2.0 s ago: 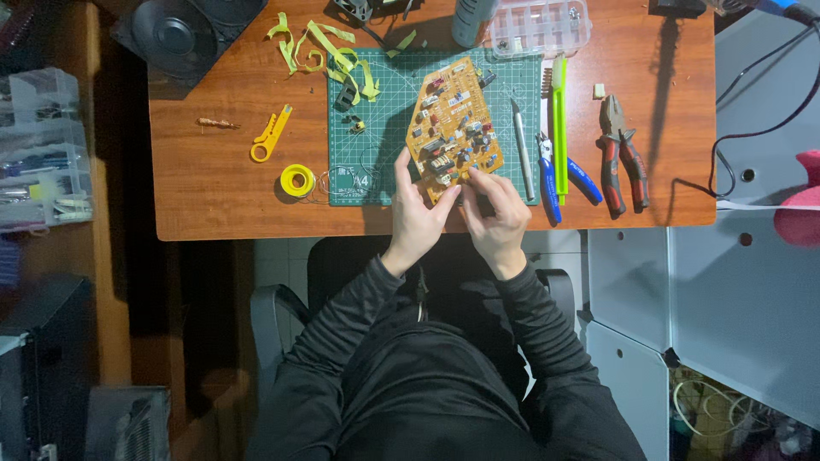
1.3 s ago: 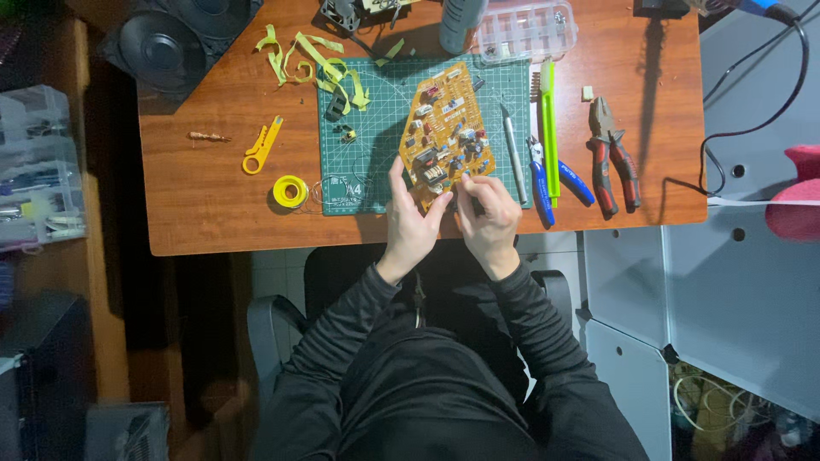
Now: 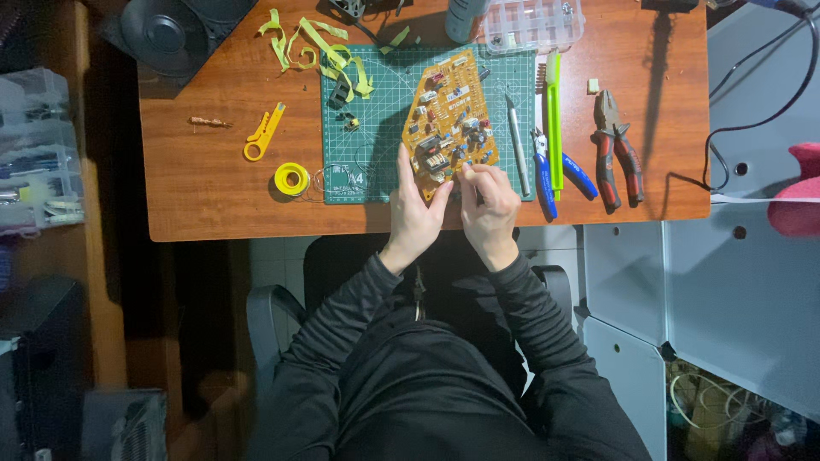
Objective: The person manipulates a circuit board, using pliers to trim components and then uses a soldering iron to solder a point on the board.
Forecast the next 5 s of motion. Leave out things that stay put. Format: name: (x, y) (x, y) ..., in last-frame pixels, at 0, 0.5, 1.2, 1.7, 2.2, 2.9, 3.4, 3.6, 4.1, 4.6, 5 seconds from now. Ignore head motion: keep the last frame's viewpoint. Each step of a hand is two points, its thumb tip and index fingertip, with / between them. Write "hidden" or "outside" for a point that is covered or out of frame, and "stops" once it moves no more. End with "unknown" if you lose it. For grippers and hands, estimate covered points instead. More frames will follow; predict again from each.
blue-handled soldering iron: (782, 3) (782, 3) (782, 3) (782, 3) (782, 3) (782, 3) (782, 3) (782, 3) (782, 3) outside outside
left hand: (447, 182)/(402, 142) (449, 182)/(398, 137) (438, 182)/(389, 136) (443, 185)/(410, 125) (441, 185)/(423, 133) (467, 174)/(463, 138) (559, 176)/(571, 141) (577, 167)/(598, 124) (616, 158)/(637, 121) (618, 169)/(636, 140) (614, 169)/(631, 138)
right hand: (463, 171)/(461, 179) (465, 178)/(462, 165) (476, 184)/(469, 161) (477, 182)/(475, 161) (475, 179)/(474, 162) (487, 185)/(488, 176) (592, 137)/(599, 143) (640, 108)/(651, 103) (718, 5)/outside outside (771, 11)/outside

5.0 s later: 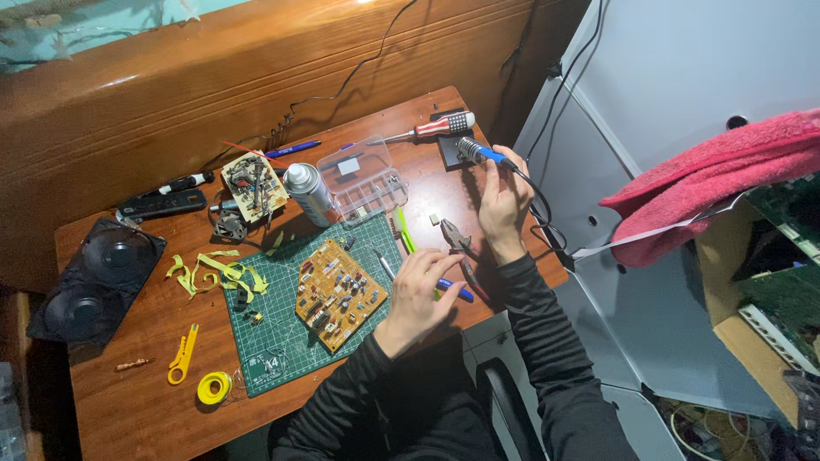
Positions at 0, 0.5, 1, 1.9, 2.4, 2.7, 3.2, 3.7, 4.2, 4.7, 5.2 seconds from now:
blue-handled soldering iron: (486, 154) (484, 154) (478, 157) (504, 178) (552, 223) (515, 271) (426, 354) (369, 358) (377, 349) (374, 354) (398, 339)
left hand: (463, 283)/(461, 258) (444, 188)/(442, 175) (458, 198)/(454, 169) (458, 201)/(452, 169) (429, 221)/(421, 195) (417, 298)/(415, 277) (432, 363)/(427, 348) (370, 367)/(369, 349) (362, 389)/(358, 373) (324, 368)/(325, 362) (331, 367)/(331, 363)
right hand: (494, 159)/(496, 145) (489, 161)/(491, 150) (483, 162)/(485, 151) (522, 199)/(524, 183) (600, 253)/(600, 237) (584, 287)/(564, 272) (496, 343)/(476, 338) (413, 345)/(408, 336) (414, 337)/(412, 329) (412, 341)/(409, 335) (439, 332)/(436, 323)

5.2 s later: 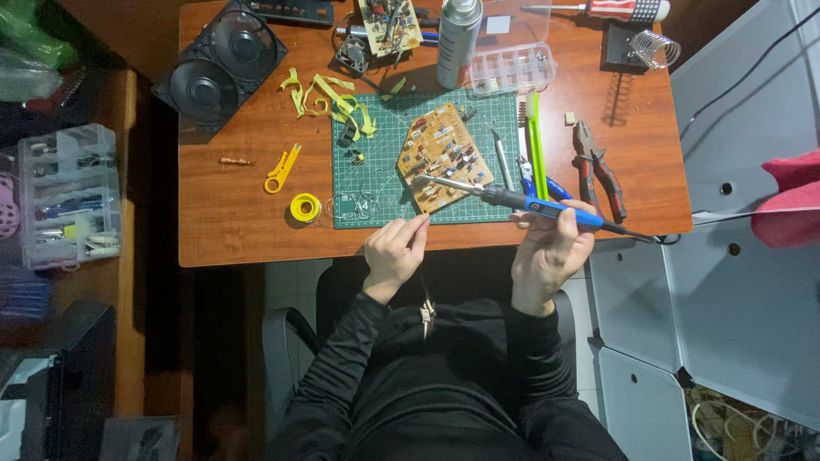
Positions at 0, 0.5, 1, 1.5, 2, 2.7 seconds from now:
blue-handled soldering iron: (529, 205) (559, 200) (564, 205) (564, 206) (571, 209) (569, 213)
left hand: (426, 222)/(429, 219) (438, 211)/(422, 182) (447, 207)/(423, 159) (447, 206)/(426, 163) stops
right hand: (570, 215)/(566, 207) (608, 214)/(604, 207) (614, 219)/(608, 212) (611, 218)/(608, 212) (618, 218)/(606, 218) (628, 230)/(601, 233)

